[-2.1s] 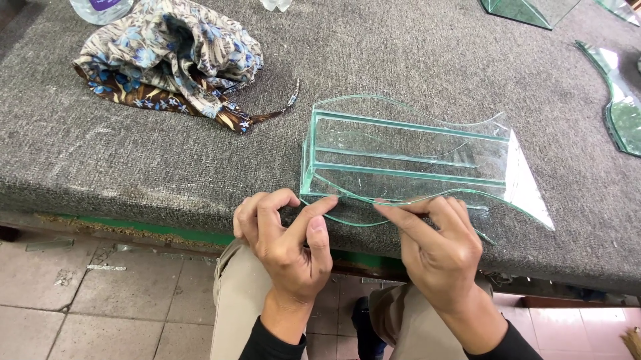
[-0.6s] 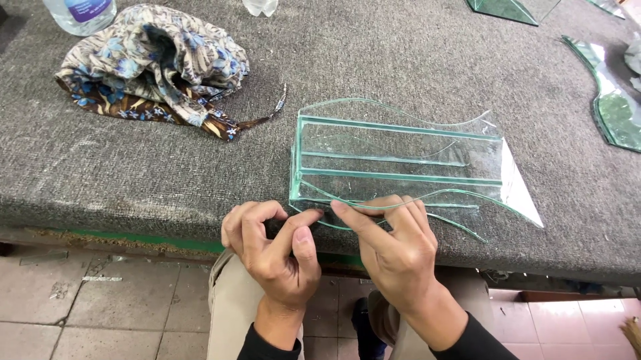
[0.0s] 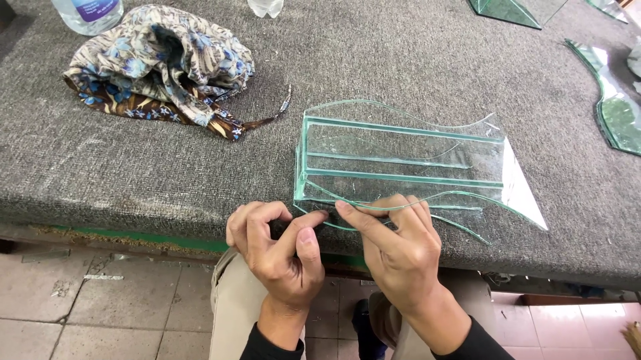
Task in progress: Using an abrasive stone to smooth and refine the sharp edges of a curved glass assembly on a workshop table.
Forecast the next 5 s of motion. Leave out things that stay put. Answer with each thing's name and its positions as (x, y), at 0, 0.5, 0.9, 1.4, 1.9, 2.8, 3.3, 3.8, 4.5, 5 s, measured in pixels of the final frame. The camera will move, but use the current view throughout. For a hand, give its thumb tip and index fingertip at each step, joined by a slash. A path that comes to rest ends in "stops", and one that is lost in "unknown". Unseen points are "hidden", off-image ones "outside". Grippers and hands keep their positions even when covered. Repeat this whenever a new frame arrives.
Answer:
thin dark metal blade: (329, 209) (323, 206) (322, 205) (313, 204) (326, 206) (323, 204) (317, 204) (312, 204) (333, 200) (321, 202)
left hand: (299, 229)/(322, 215) (298, 230)/(321, 216) (296, 230)/(321, 217) (296, 231)/(322, 215) (284, 247)/(296, 239) (279, 245)/(288, 243) stops
right hand: (362, 209)/(340, 203) (366, 202)/(341, 200) (364, 201)/(338, 198) (356, 203)/(330, 199) (365, 208)/(342, 203) (365, 208)/(342, 200) (358, 205)/(333, 200) (353, 206)/(327, 202) (376, 207)/(352, 199) (363, 209)/(342, 199)

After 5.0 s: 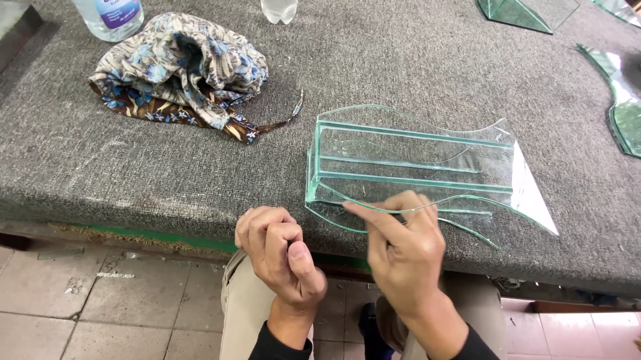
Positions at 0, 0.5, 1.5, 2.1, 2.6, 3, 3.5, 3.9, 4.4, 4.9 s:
thin dark metal blade: (332, 203) (320, 203) (331, 216) (328, 210) (319, 211) (322, 202) (341, 205) (395, 267) (453, 334) (414, 329)
left hand: (290, 245)/(299, 247) (289, 245)/(298, 246) (288, 244)/(299, 247) (290, 243)/(298, 247) (287, 243)/(297, 248) (285, 244)/(295, 249) (283, 247)/(292, 248) (287, 248)/(296, 232) (331, 266)/(331, 225) (322, 258)/(321, 222)
right hand: (373, 210)/(352, 200) (362, 207)/(336, 200) (372, 217)/(344, 217) (371, 215)/(339, 215) (364, 208)/(331, 209) (366, 202)/(336, 201) (380, 210)/(356, 204) (389, 225)/(369, 218) (456, 337)/(449, 329) (426, 326)/(418, 322)

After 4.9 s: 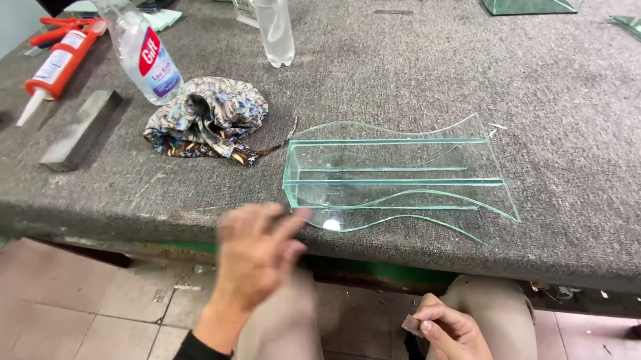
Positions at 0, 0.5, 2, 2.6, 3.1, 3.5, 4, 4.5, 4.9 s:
thin dark metal blade: (412, 325) (416, 316) (394, 299) (381, 301) (380, 305) (379, 319) (371, 319) (380, 310) (376, 303)
left hand: (288, 246)/(293, 219) (287, 232)/(285, 206) (370, 280)/(373, 283) (402, 315)/(389, 325) (344, 284)/(348, 293) (370, 302)/(371, 291) (318, 246)/(315, 216) (329, 248)/(325, 209) (239, 205)/(242, 195)
right hand: (425, 323)/(416, 318) (429, 318)/(420, 311) (414, 308)/(407, 298) (406, 313)/(400, 304) (402, 314)/(400, 314) (394, 321)/(390, 321) (393, 320)/(389, 321) (400, 316)/(393, 310) (396, 304)/(382, 296)

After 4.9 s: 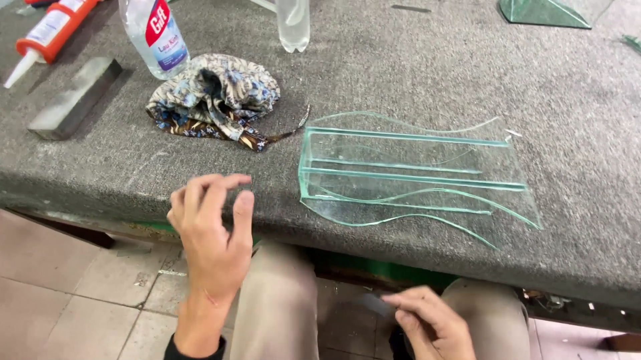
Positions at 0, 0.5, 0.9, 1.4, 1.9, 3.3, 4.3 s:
thin dark metal blade: (377, 304) (356, 201) (336, 197) (337, 195) (336, 205) (387, 288) (368, 298)
left hand: (247, 193)/(249, 182) (260, 205)/(274, 210) (259, 205)/(273, 208) (256, 209)/(269, 209) (253, 209)/(271, 212) (362, 255)/(357, 275) (357, 254)/(346, 277)
right hand: (397, 306)/(383, 297) (372, 203)/(365, 203) (363, 198)/(343, 196) (357, 197)/(348, 194) (361, 204)/(346, 201) (435, 280)/(423, 284) (379, 337)/(394, 346)

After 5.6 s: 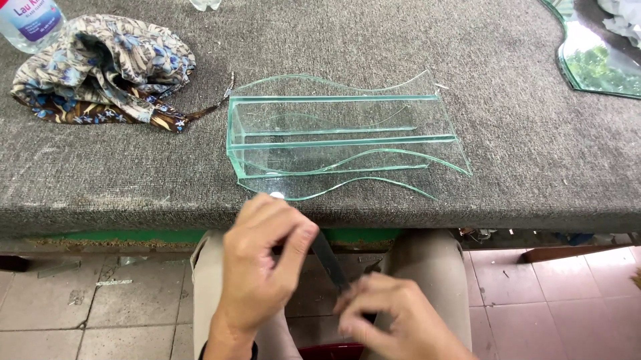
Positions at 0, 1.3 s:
thin dark metal blade: (332, 264) (312, 258)
left hand: (314, 224)/(309, 246) (293, 221)/(291, 242)
right hand: (339, 319)/(354, 326) (334, 309)/(327, 306)

